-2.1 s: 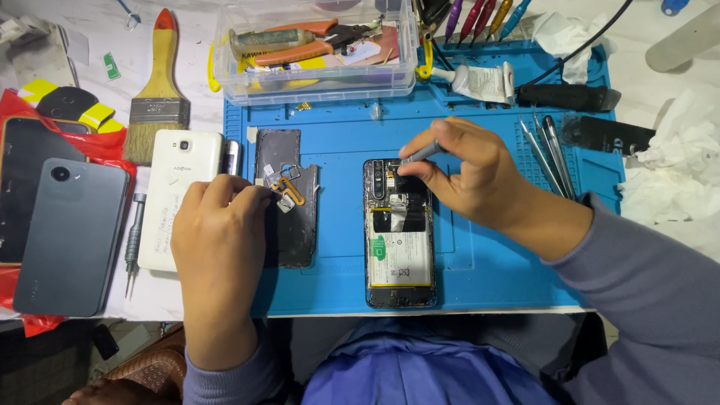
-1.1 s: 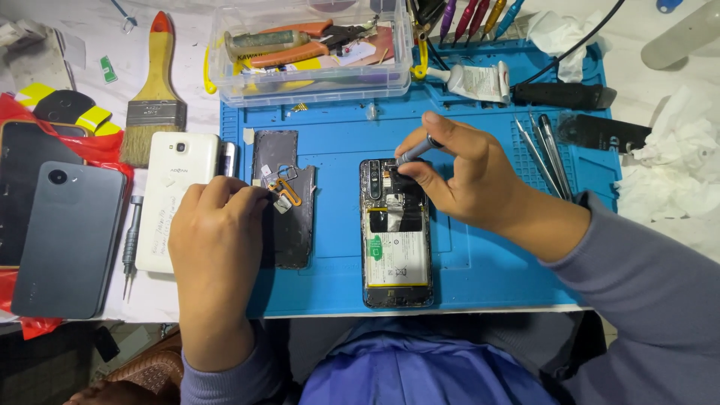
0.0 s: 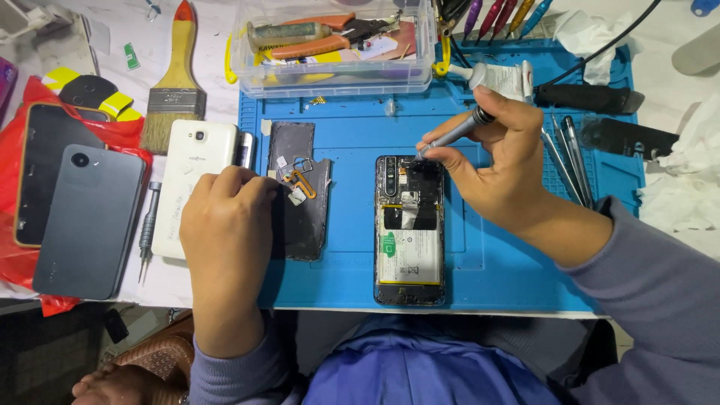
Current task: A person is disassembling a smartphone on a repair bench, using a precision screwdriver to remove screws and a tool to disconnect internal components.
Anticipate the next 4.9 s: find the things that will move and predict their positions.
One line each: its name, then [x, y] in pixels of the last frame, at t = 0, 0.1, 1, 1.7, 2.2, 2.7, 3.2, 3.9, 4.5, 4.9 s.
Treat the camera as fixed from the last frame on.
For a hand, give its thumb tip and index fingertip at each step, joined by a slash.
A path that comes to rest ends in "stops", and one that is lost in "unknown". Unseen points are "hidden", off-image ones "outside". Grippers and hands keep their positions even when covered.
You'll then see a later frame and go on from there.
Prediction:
silver precision screwdriver with black cap: [450, 135] [449, 134] [448, 138] [457, 160] [485, 215] [510, 260] [508, 268] [507, 264] [499, 103] [469, 110]
left hand: [259, 190]/[271, 190] [257, 190]/[270, 190] [278, 189]/[278, 200] [285, 203]/[293, 213] [367, 247]/[367, 253] [396, 260]/[371, 243] [392, 261]/[368, 239] [399, 261]/[371, 234] [361, 235]/[338, 181] [339, 233]/[324, 177]
right hand: [428, 152]/[477, 97] [430, 151]/[476, 96] [426, 156]/[467, 104] [434, 180]/[493, 122] [460, 241]/[545, 177] [475, 272]/[507, 242] [472, 274]/[493, 259] [460, 270]/[602, 258] [486, 110]/[542, 49] [459, 115]/[492, 69]

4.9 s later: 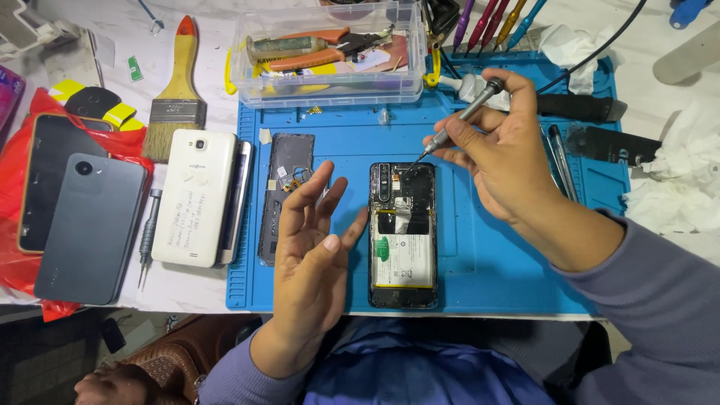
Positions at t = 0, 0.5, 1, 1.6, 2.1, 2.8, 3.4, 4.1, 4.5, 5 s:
opened black smartphone with exposed battery: [403, 235] [406, 233] [407, 234] [416, 243] [420, 250] [423, 253] [425, 257] [423, 255] [423, 257] [421, 261]
silver precision screwdriver with black cap: [460, 119] [459, 126] [473, 130] [524, 144] [547, 207] [513, 241] [521, 247] [540, 246] stops
left hand: [336, 237]/[321, 183] [339, 229]/[323, 176] [358, 225]/[374, 179] [380, 242]/[380, 191] [389, 260]/[386, 201] [391, 262]/[387, 203] [394, 255]/[393, 204] stops
right hand: [451, 124]/[482, 80] [456, 125]/[474, 86] [478, 122]/[495, 82] [511, 154]/[594, 83] [507, 212]/[642, 193] [479, 260]/[594, 239] [561, 254]/[471, 229] [501, 262]/[493, 221] [508, 253]/[499, 217] [505, 248]/[498, 228]

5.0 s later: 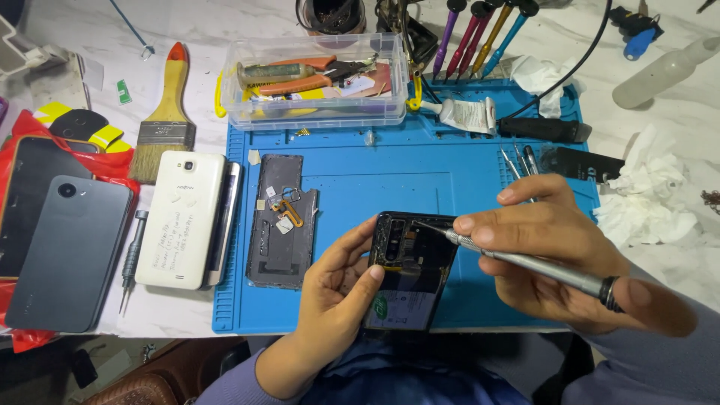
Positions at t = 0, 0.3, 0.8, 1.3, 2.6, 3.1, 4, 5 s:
opened black smartphone with exposed battery: [409, 276] [409, 273] [409, 272] [405, 270] [375, 243] [375, 243] [379, 245] [380, 246]
silver precision screwdriver with black cap: [522, 260] [519, 261] [521, 268] [517, 271] [464, 254] [458, 248] [456, 251] [461, 227]
left hand: [379, 267]/[377, 219] [378, 266]/[373, 216] [375, 265]/[371, 218] [371, 261]/[365, 215] [345, 243]/[326, 200] [346, 244]/[327, 198] [349, 245]/[332, 199] [350, 243]/[333, 199]
right hand: [487, 260]/[480, 242] [487, 264]/[483, 241] [489, 269]/[486, 251] [486, 270]/[491, 259] [443, 250]/[499, 266] [436, 246]/[488, 259] [435, 263]/[466, 266] [445, 258]/[466, 229]

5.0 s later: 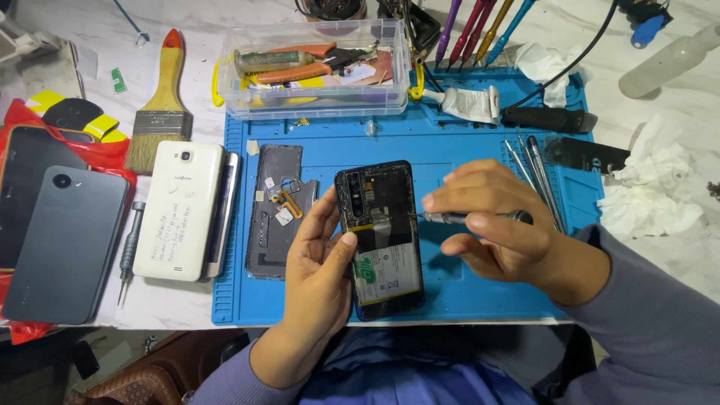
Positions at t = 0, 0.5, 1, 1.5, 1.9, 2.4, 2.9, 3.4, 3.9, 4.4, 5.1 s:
opened black smartphone with exposed battery: [381, 239] [381, 240] [384, 241] [383, 241] [384, 240] [385, 241] [385, 240] [397, 246] [406, 243] [399, 245] [400, 241]
silver precision screwdriver with black cap: [467, 217] [448, 224] [433, 217] [436, 218] [454, 230] [465, 229] [484, 239] [502, 149] [476, 154] stops
left hand: [351, 235]/[334, 190] [352, 236]/[336, 188] [353, 235]/[337, 189] [353, 234]/[338, 189] [354, 235]/[339, 188] [355, 236]/[340, 190] [352, 236]/[339, 189] [362, 245]/[349, 196] [382, 259]/[366, 191] [389, 277]/[387, 209] [263, 215]/[263, 217]
right hand: [449, 249]/[472, 219] [434, 243]/[445, 232] [437, 218]/[438, 219] [432, 219]/[443, 216] [442, 225]/[444, 243] [439, 226]/[440, 235] [457, 236]/[517, 228] [466, 156]/[536, 112] [451, 160]/[502, 117] [453, 164]/[499, 120] [453, 169]/[503, 127]

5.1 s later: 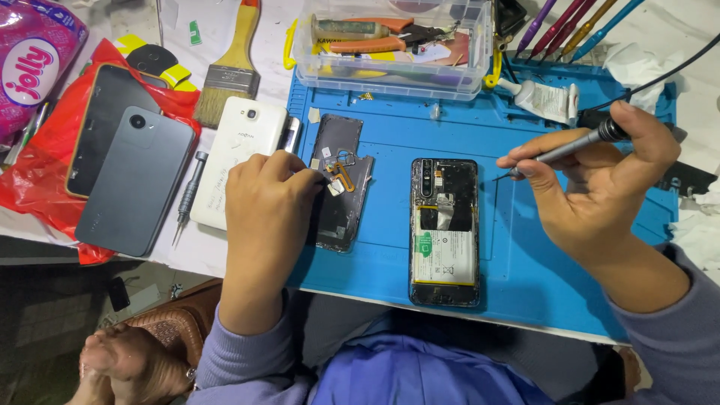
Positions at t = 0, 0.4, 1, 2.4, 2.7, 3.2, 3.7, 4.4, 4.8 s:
silver precision screwdriver with black cap: [560, 151] [561, 151] [551, 230] [516, 242] [518, 237] [503, 259] [489, 276] hidden hidden
left hand: [315, 181]/[314, 183] [320, 180]/[316, 188] [430, 237]/[428, 247] [445, 239]/[441, 243] [442, 236]/[439, 237] [415, 245]/[445, 252] [441, 287]/[452, 301] [415, 306]/[425, 309] [410, 307]/[401, 303]
right hand: [523, 160]/[602, 118] [523, 161]/[605, 115] [593, 232]/[519, 244] [484, 263]/[560, 218] [487, 259]/[562, 211] [484, 283]/[534, 234] [482, 297]/[490, 248] [465, 298]/[464, 273] [470, 295]/[464, 290]

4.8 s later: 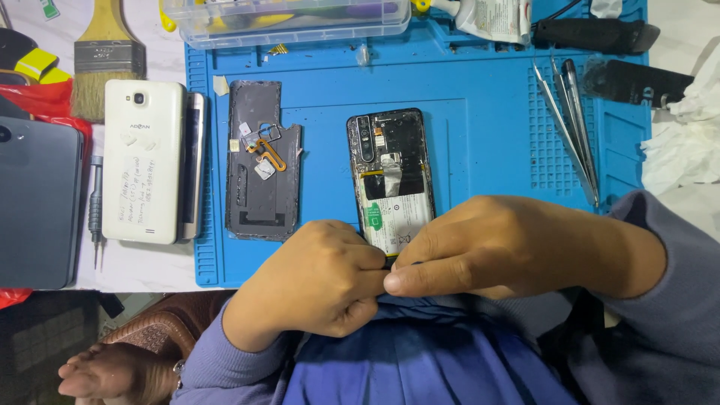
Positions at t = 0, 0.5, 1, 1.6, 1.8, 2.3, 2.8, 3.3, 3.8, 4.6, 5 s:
silver precision screwdriver with black cap: hidden hidden [422, 286] [418, 287] [417, 287] hidden hidden hidden [431, 302] [434, 328] [429, 321]
left hand: [364, 290]/[353, 289] [374, 291]/[387, 285] [368, 291]/[371, 287] [368, 291]/[368, 285] [374, 288]/[376, 285] [375, 287]/[396, 280] [221, 195]/[225, 185] [245, 169]/[261, 171] [255, 159]/[250, 190] [259, 179]/[262, 180] [283, 197]/[297, 203]
right hand: [422, 271]/[397, 283] [421, 303]/[397, 310] [410, 306]/[405, 292] [408, 305]/[402, 294] [400, 312]/[395, 281] [399, 308]/[417, 306] [429, 313]/[401, 324] [412, 315]/[399, 289] [417, 319]/[396, 335] [413, 346]/[396, 365] [406, 333]/[383, 356]

